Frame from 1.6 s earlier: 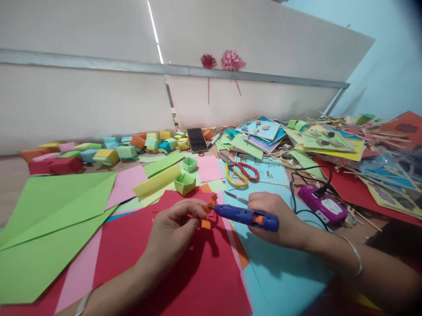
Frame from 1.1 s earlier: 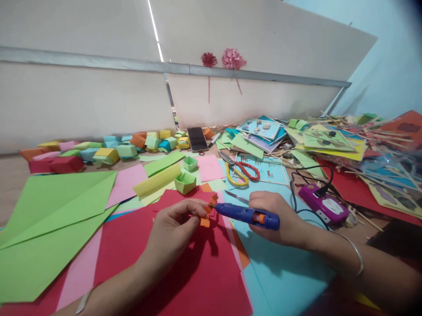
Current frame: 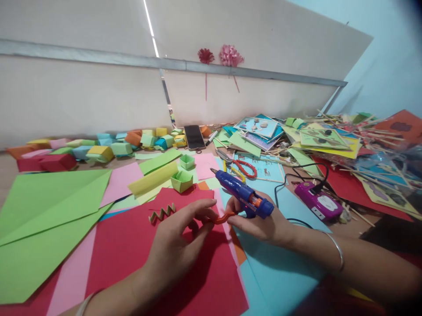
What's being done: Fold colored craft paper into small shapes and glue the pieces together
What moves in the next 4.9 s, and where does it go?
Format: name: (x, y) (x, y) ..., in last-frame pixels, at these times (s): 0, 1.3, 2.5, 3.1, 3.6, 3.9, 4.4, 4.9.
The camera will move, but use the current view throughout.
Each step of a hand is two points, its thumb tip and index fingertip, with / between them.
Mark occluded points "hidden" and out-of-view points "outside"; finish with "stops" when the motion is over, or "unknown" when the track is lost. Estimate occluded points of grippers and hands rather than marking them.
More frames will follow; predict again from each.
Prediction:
blue hot glue gun: (244, 193) (243, 193) (256, 198) (247, 218) (246, 217) (247, 217) (254, 191) (238, 203)
orange folded paper strip: (222, 218) (221, 220) (205, 203) (206, 203) (207, 204) (208, 205) (212, 208) (220, 221)
left hand: (205, 220)/(216, 205) (217, 222)/(218, 229) (204, 208)/(201, 208) (200, 208)/(201, 210) (199, 210)/(204, 211) (199, 211)/(205, 214) (204, 215)/(206, 219) (215, 230)/(222, 222)
right hand: (226, 220)/(233, 213) (228, 221)/(231, 217) (237, 210)/(253, 214) (246, 223)/(255, 226) (251, 225)/(256, 227) (250, 226)/(256, 228) (233, 216)/(245, 208) (229, 225)/(233, 219)

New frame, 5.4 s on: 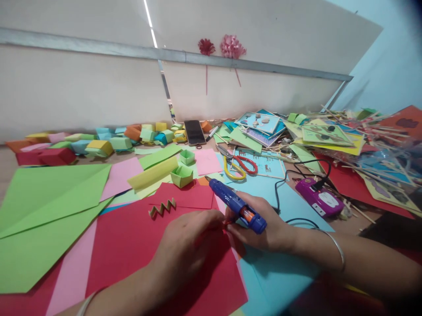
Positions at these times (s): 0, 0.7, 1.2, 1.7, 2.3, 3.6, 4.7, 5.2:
blue hot glue gun: (236, 204) (237, 202) (236, 204) (237, 198) (244, 214) (244, 225) (277, 171) (271, 173)
orange folded paper strip: (224, 225) (221, 228) (223, 229) (224, 235) (205, 202) (203, 203) (196, 193) (158, 184)
left hand: (217, 229)/(223, 226) (224, 233)/(225, 237) (222, 234)/(221, 242) (226, 237)/(229, 234) (209, 207)/(204, 202) (201, 206)/(203, 201) (200, 198)/(194, 191) (165, 189)/(157, 179)
right hand: (231, 226)/(233, 219) (232, 228)/(232, 220) (230, 229)/(232, 221) (229, 223)/(230, 214) (233, 228)/(249, 225) (239, 235)/(255, 234) (267, 190)/(277, 184) (273, 181)/(275, 174)

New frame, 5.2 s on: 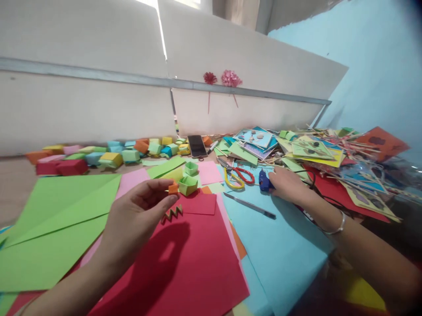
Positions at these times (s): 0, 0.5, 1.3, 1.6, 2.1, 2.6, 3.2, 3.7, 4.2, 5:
orange folded paper strip: (173, 189) (168, 193) (183, 205) (183, 210) (184, 209) (188, 214) (187, 216) (186, 216) hidden hidden
small green paper box: (191, 168) (191, 168) (200, 205) (197, 211) (197, 211) (201, 209) (200, 205) (198, 208) (198, 210) (200, 215)
left hand: (180, 193)/(172, 185) (171, 196)/(167, 190) (181, 213)/(181, 200) (179, 217)/(182, 202) (180, 221)/(187, 203) (180, 218)/(191, 209) (192, 222)/(193, 208) (192, 221)/(196, 210) (188, 223)/(199, 212) (194, 217)/(195, 220)

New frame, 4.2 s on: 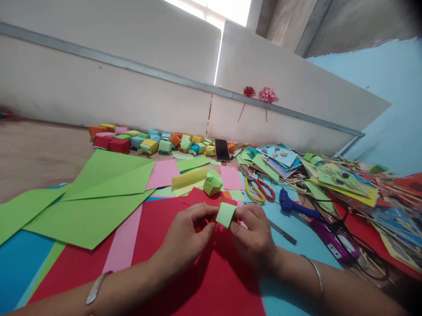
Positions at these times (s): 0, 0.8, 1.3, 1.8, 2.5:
blue hot glue gun: (291, 205) (291, 205) (291, 205) (291, 205) (283, 178)
small green paper box: (226, 214) (228, 219) (216, 205) (214, 227) (208, 208)
left hand: (216, 224)/(226, 216) (225, 220)/(223, 223) (217, 198)/(213, 196) (219, 216)/(221, 206) (211, 212)/(209, 197)
right hand: (231, 223)/(224, 225) (230, 225)/(225, 232) (251, 216)/(240, 210) (297, 202)/(290, 194) (287, 187)/(284, 188)

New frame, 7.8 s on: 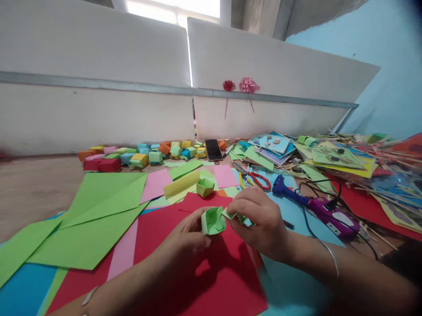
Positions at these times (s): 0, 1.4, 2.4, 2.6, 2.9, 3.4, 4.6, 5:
blue hot glue gun: (285, 190) (285, 190) (285, 190) (285, 190) (285, 190) (285, 190) (320, 126) (300, 129)
orange folded paper strip: hidden (214, 218) (216, 221) (214, 226) hidden hidden hidden (215, 228)
small green paper box: (213, 221) (224, 226) (223, 228) (223, 233) (222, 239) (226, 248) (207, 226) (206, 219)
green zigzag paper strip: (236, 217) hidden hidden (226, 236) (224, 239) (234, 245) (217, 226) (211, 216)
left hand: (211, 248)/(216, 223) (217, 228)/(209, 206) (218, 230)/(218, 216) (227, 232)/(221, 226) (224, 241)/(222, 213) (225, 243)/(229, 223) (215, 227)/(224, 218) (213, 217)/(215, 211)
right hand: (231, 212)/(229, 219) (229, 214)/(234, 228) (226, 219)/(232, 233) (218, 224)/(230, 231) (217, 231)/(224, 232) (245, 215)/(232, 209) (313, 148)/(307, 145) (295, 152)/(280, 151)

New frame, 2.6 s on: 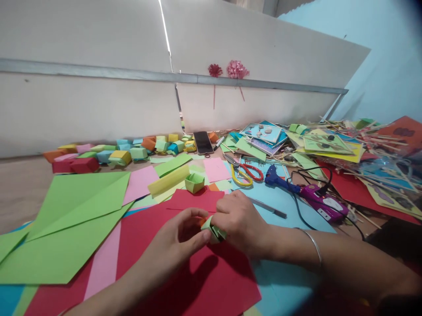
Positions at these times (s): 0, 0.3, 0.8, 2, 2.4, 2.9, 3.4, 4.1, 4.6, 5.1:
blue hot glue gun: (277, 180) (277, 180) (277, 180) (312, 109) (290, 111) (241, 180) (237, 197) stops
small green paper box: (213, 230) (212, 236) (216, 245) (195, 224) (194, 217) stops
green zigzag paper strip: (217, 232) (215, 235) (225, 242) (207, 223) (199, 213) (196, 208) (197, 210) stops
left hand: (217, 229)/(211, 222) (214, 238)/(212, 209) (215, 241)/(219, 218) (204, 224)/(213, 214) (202, 214)/(204, 208) (201, 211)/(197, 202) (201, 209)/(191, 185) (202, 212)/(197, 187) stops
right hand: (208, 221)/(221, 227) (207, 228)/(215, 229) (236, 209)/(222, 204) (305, 134)/(298, 132) (285, 140)/(270, 140) (238, 198)/(238, 200) (235, 221)/(217, 203) (235, 226)/(215, 206) (233, 229)/(217, 210) (234, 227)/(218, 209)

